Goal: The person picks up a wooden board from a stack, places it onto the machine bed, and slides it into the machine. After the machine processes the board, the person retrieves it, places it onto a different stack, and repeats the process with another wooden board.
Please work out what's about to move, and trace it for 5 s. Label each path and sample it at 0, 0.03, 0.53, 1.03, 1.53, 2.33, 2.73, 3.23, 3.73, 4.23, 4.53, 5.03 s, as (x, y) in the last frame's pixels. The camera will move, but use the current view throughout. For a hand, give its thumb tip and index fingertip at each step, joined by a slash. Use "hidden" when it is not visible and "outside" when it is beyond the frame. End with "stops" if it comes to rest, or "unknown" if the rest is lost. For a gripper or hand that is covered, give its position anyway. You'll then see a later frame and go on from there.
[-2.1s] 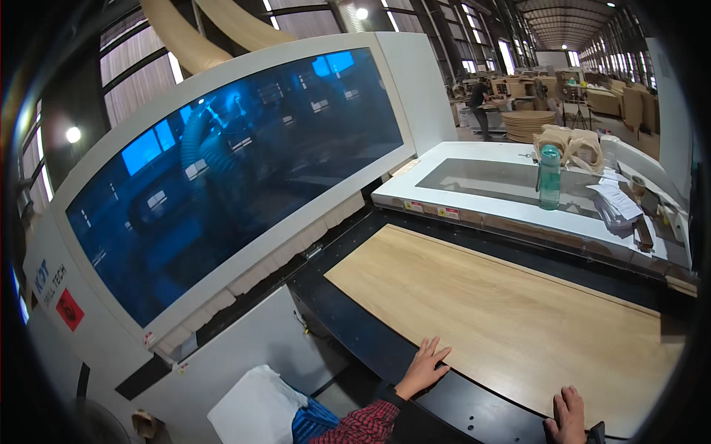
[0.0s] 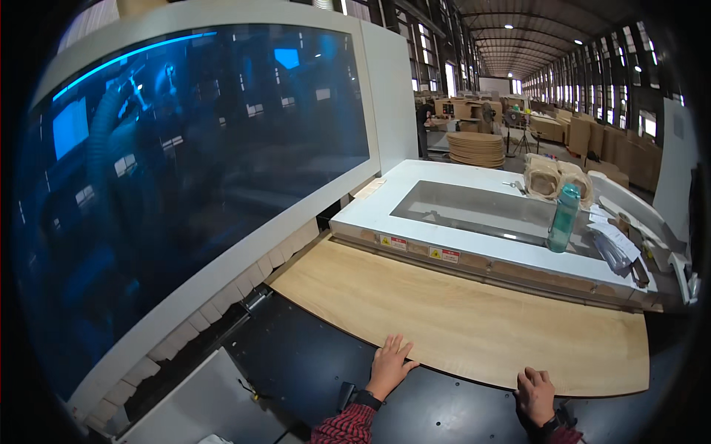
light oak wooden board: (461, 314) (459, 315) (451, 317) (461, 324) (463, 319) (572, 360) stops
left hand: (416, 362)/(410, 343) (417, 363)/(410, 344) (432, 368)/(426, 346) (429, 369)/(424, 347) (429, 369)/(424, 347) (467, 428)/(470, 406) unknown
right hand: (517, 395)/(521, 377) (517, 396)/(521, 378) (519, 394)/(527, 376) (517, 395)/(527, 378) (517, 396)/(527, 376) outside unknown

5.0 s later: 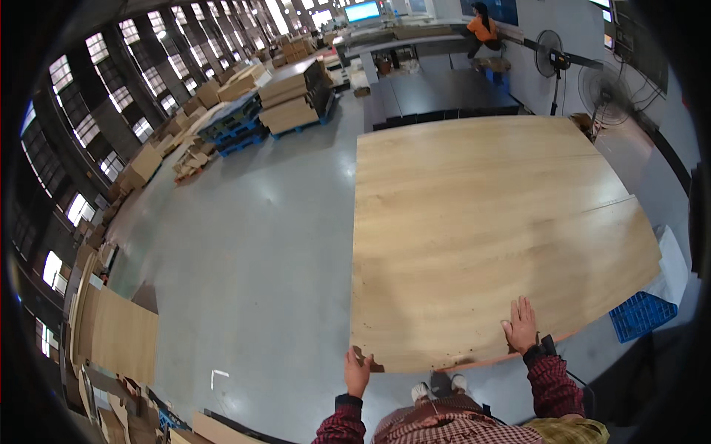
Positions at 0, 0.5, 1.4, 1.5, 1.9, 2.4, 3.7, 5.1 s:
light oak wooden board: (494, 286) (494, 292) (500, 284) (500, 276) (520, 270) (541, 266) (528, 267) (536, 264)
left hand: (371, 357)/(351, 347) (360, 364)/(352, 356) (353, 354)/(356, 356) (350, 354)/(352, 356) (425, 357)/(410, 347) (480, 319)/(466, 314) (532, 312)/(516, 313) (505, 347)/(499, 342)
right hand: (506, 325)/(516, 304) (499, 335)/(512, 312) (499, 335)/(509, 315) (500, 340)/(507, 321) (545, 374)/(547, 366) (592, 364)/(589, 363) (650, 266)/(650, 266) (651, 274)/(650, 276)

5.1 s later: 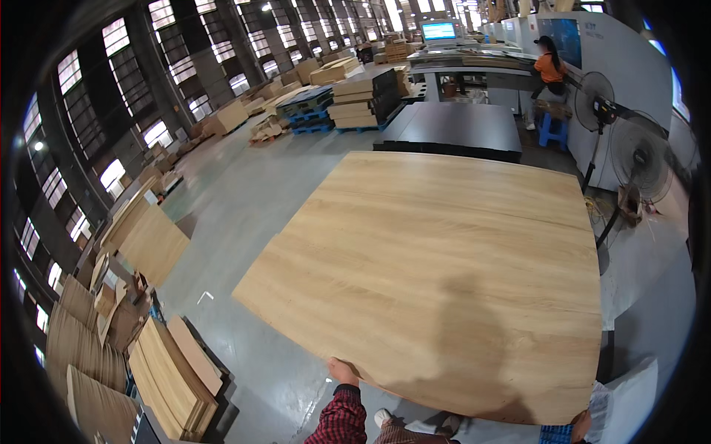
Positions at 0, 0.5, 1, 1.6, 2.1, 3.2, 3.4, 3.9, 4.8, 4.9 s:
light oak wooden board: (447, 322) (402, 303) (381, 299) stops
left hand: (331, 358)/(336, 354) (327, 379)/(336, 379) (253, 395)/(260, 394) (242, 317)/(237, 313) (245, 304)/(246, 302) (214, 288)/(219, 275) (187, 281)/(197, 280) (173, 306)/(182, 308) (132, 295)/(133, 294) (137, 283)/(139, 282)
right hand: (581, 415)/(580, 415) (422, 385)/(423, 372) (324, 356)/(323, 348) (257, 310)/(254, 304) (245, 301)/(247, 298) (245, 301)/(244, 298) (241, 313)/(238, 308) (250, 336)/(254, 334) (189, 297)/(192, 295) (169, 300)/(171, 298)

